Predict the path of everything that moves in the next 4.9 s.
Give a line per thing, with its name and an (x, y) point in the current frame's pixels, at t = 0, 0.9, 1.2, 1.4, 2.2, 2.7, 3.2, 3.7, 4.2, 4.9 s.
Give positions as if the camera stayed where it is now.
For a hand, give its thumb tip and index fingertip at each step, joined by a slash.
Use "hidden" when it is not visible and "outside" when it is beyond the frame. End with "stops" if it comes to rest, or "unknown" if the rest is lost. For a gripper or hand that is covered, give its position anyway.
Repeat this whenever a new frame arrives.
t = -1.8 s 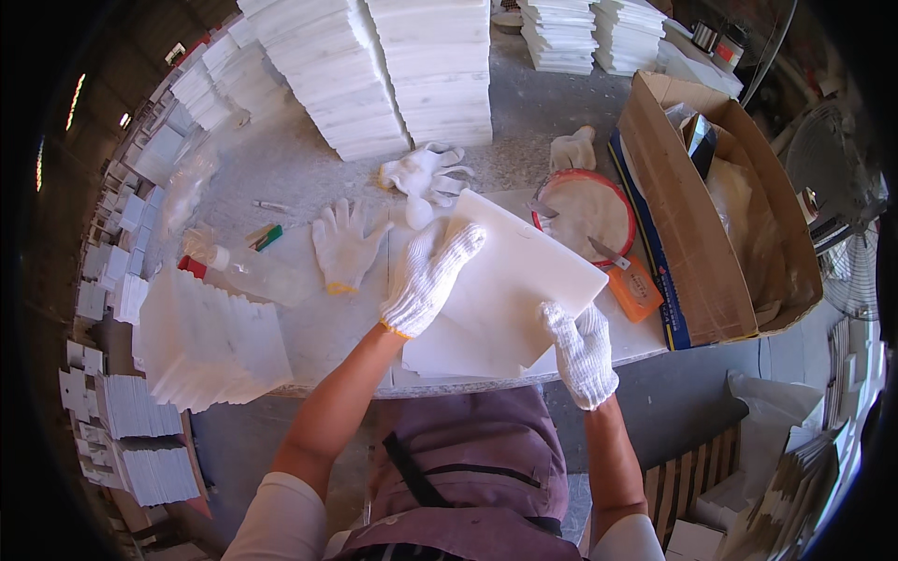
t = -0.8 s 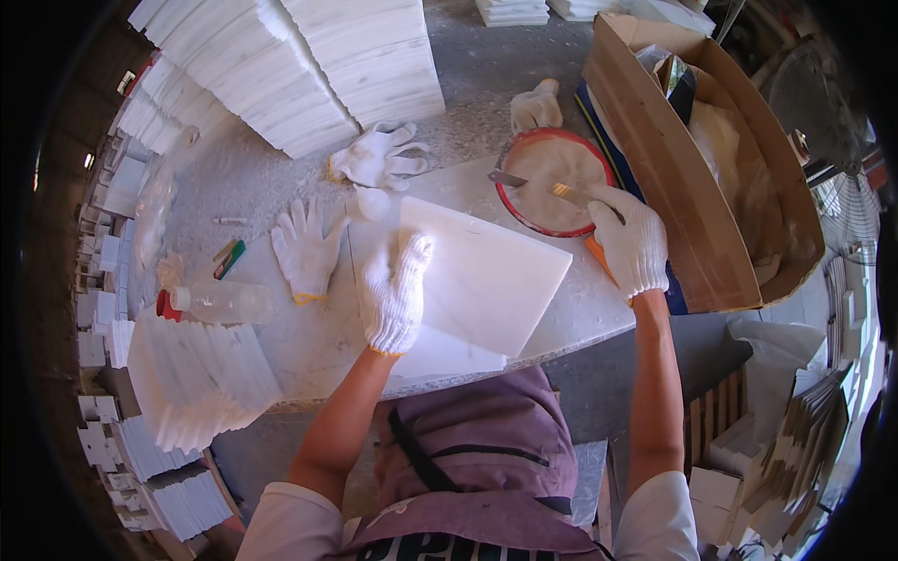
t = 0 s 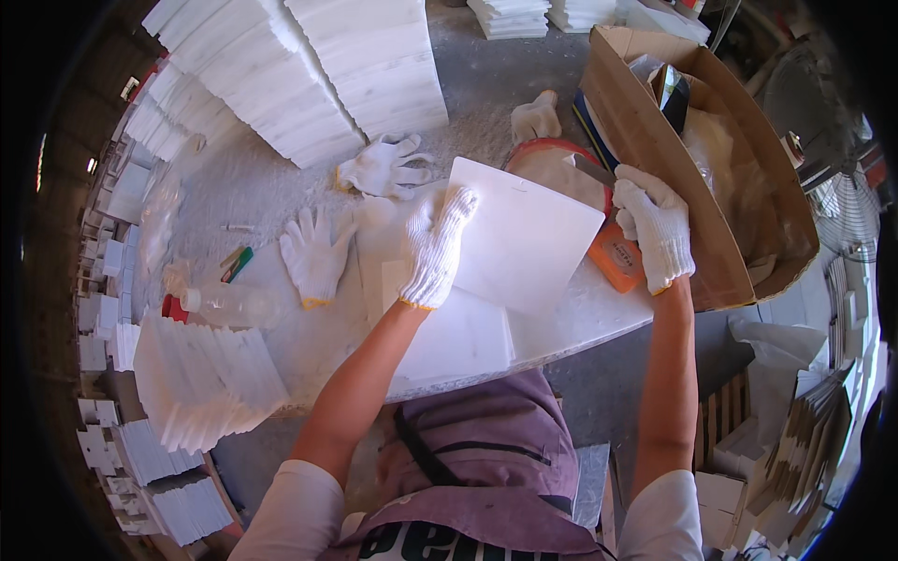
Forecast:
long flat metal blade: (598, 173) (571, 171) (566, 170) (566, 171) (564, 174) (566, 172) (589, 181) (569, 206) (561, 191) (573, 192)
left hand: (460, 198)/(466, 198) (482, 183)/(471, 202) (483, 180)/(473, 200) (486, 179)/(473, 203) (489, 182)/(471, 201) (490, 182)/(469, 204) (491, 177)/(480, 200) (489, 183)/(472, 206) stops
right hand: (622, 187)/(616, 177) (602, 178)/(592, 169) (594, 176)/(587, 167) (593, 177)/(584, 168) (588, 179)/(583, 168) (590, 180)/(586, 168) (617, 196)/(610, 185) (599, 212)/(589, 199) (589, 200)/(581, 192) (597, 201)/(591, 190)

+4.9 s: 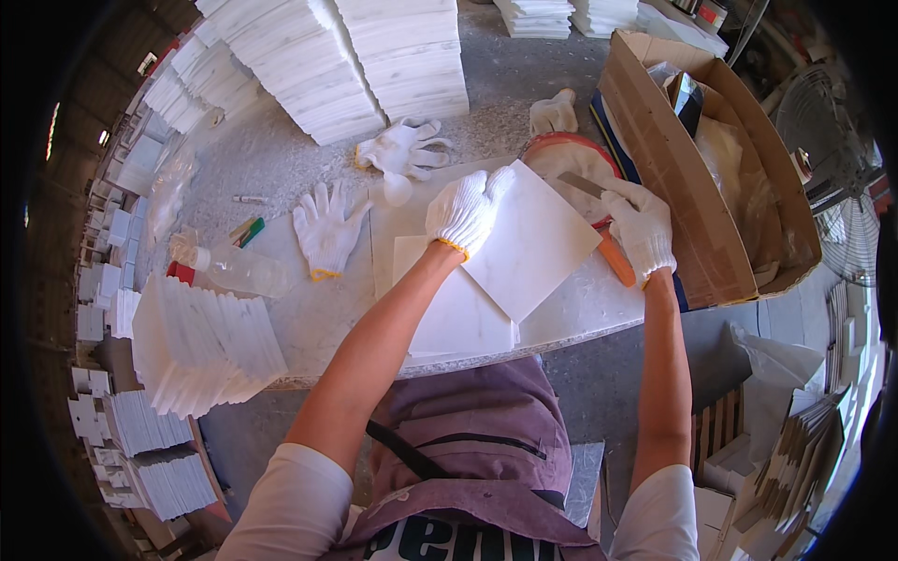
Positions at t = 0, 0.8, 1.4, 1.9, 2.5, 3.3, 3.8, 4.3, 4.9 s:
square white marble tile: (519, 240) (520, 241) (517, 240) (518, 242) (522, 247) (543, 253) (523, 234) (523, 278) (531, 280)
long flat metal blade: (585, 185) (577, 193) (610, 196) (598, 202) (599, 205) stops
small white squeeze bottle with nozzle: (397, 188) (397, 188) (397, 188) (397, 188) (397, 188) (378, 159) (648, 276) (626, 291) (608, 276)
left hand: (503, 174)/(486, 197) (503, 175)/(485, 198) (502, 175)/(486, 199) (502, 180)/(485, 200) (504, 191)/(495, 198) (460, 210)/(477, 192) (496, 166)/(490, 189) (499, 211)/(491, 224) (505, 212)/(497, 224)
right hand: (608, 196)/(603, 186) (604, 203)/(599, 195) (630, 208)/(628, 198) (618, 204)/(607, 197) (503, 181)/(500, 138) (388, 180)/(391, 154) (649, 290)/(647, 251) (644, 296)/(638, 259) (620, 264)/(616, 248)

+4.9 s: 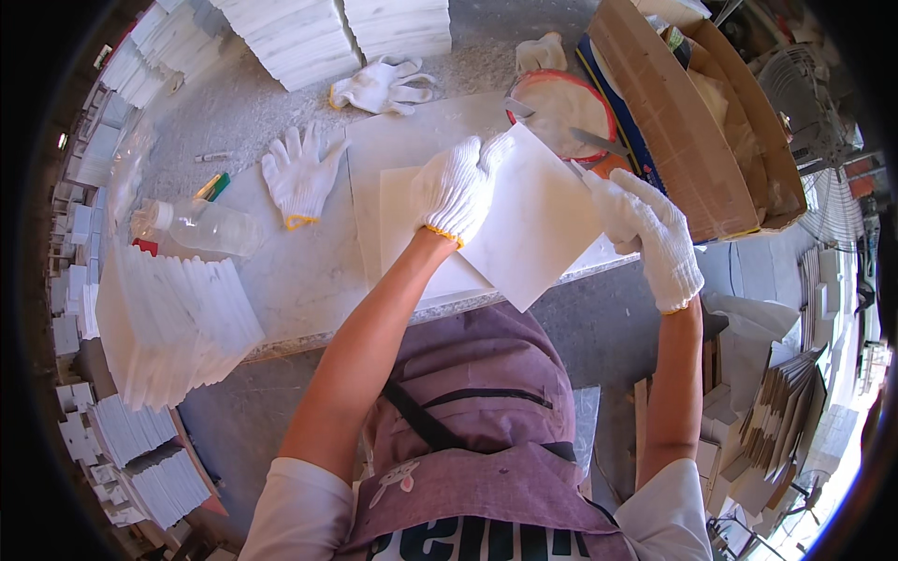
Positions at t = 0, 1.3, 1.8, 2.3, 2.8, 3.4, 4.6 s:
small white squeeze bottle with nozzle: (612, 206) (607, 202) (609, 198) (430, 76) (372, 133) stops
left hand: (497, 145)/(486, 159) (499, 146)/(484, 164) (496, 148)/(482, 163) (497, 176)/(485, 178) (495, 207)/(485, 191) (496, 155)/(493, 156) (481, 155)/(477, 158)
right hand: (628, 192)/(616, 181) (621, 182)/(610, 173) (622, 182)/(612, 171) (433, 97)/(420, 86) (365, 138)/(375, 130) (628, 150)/(635, 121) (616, 148)/(609, 143)

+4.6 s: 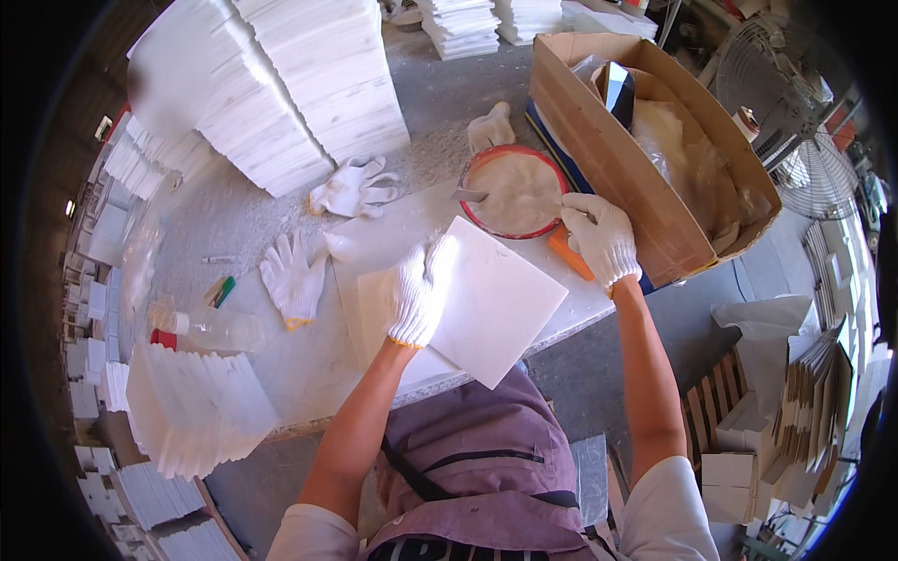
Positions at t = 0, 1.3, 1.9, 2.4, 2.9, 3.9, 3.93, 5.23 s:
long flat metal blade: (558, 206) (552, 243) (541, 248) (542, 249) (545, 248) (503, 241) (503, 240) (497, 244)
right hand: (569, 210)/(564, 206) (591, 251)/(583, 240) (581, 257)/(575, 241) (582, 260)/(576, 243) (583, 259)/(579, 242) (540, 242)/(526, 241) (539, 241)/(526, 240) (538, 237)/(532, 227)

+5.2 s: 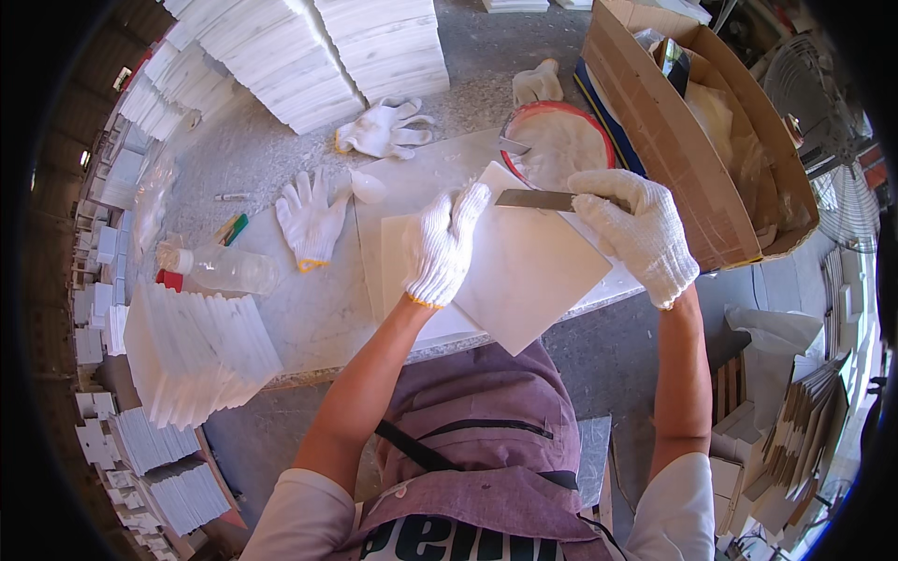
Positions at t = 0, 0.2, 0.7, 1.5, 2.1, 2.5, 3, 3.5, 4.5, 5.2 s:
square white marble tile: (512, 257) (512, 257) (515, 256) (519, 256) (524, 253) (534, 263) (535, 201) (539, 185) (521, 255) (519, 257)
long flat metal blade: (540, 201) (557, 225) (584, 164) (584, 221) (572, 168) hidden hidden hidden (584, 170) (584, 170)
small white squeeze bottle with nozzle: (368, 187) (368, 187) (368, 187) (368, 187) (368, 187) (368, 187) (402, 166) (346, 159) (619, 233) (607, 231)
left hand: (475, 196)/(469, 207) (476, 194)/(473, 205) (478, 197)/(484, 200) (484, 201)/(489, 197) (492, 196)/(488, 205) (500, 209)/(490, 214) (522, 199)/(518, 196) (496, 191)/(495, 181) (489, 192)/(488, 201) (491, 189)/(485, 201)
right hand: (584, 200)/(577, 189) (605, 209)/(595, 201) (609, 169)/(607, 159) (631, 207)/(618, 199) (603, 166)/(605, 156) (423, 182)/(419, 136) (417, 176)/(425, 162) (360, 126)/(359, 114) (641, 226)/(631, 199) (629, 217)/(614, 197)

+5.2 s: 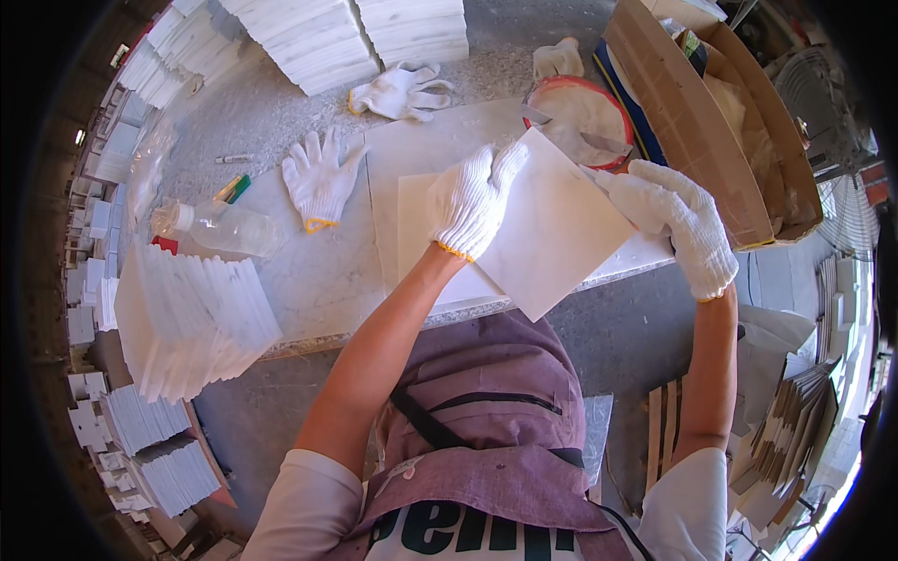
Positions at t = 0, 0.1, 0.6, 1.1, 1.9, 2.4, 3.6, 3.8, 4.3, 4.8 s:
small white squeeze bottle with nozzle: (634, 201) (635, 200) (632, 198) (633, 198) (651, 192) (646, 203) (636, 199) (635, 199) (643, 181) (445, 112)
left hand: (515, 154)/(506, 166) (516, 154)/(504, 168) (512, 156)/(501, 166) (516, 156)/(501, 168) (515, 155)/(505, 165) (498, 157)/(499, 159) (480, 168)/(482, 158) (480, 165)/(487, 157) (496, 163)/(502, 161) (521, 179)/(514, 176)
right hand: (654, 189)/(636, 171) (654, 188)/(636, 170) (649, 184)/(634, 167) (649, 179)/(634, 169) (678, 186)/(651, 168) (680, 192)/(643, 176) (658, 186)/(627, 165) (661, 185)/(627, 165) (671, 172)/(638, 141) (453, 127)/(451, 114)

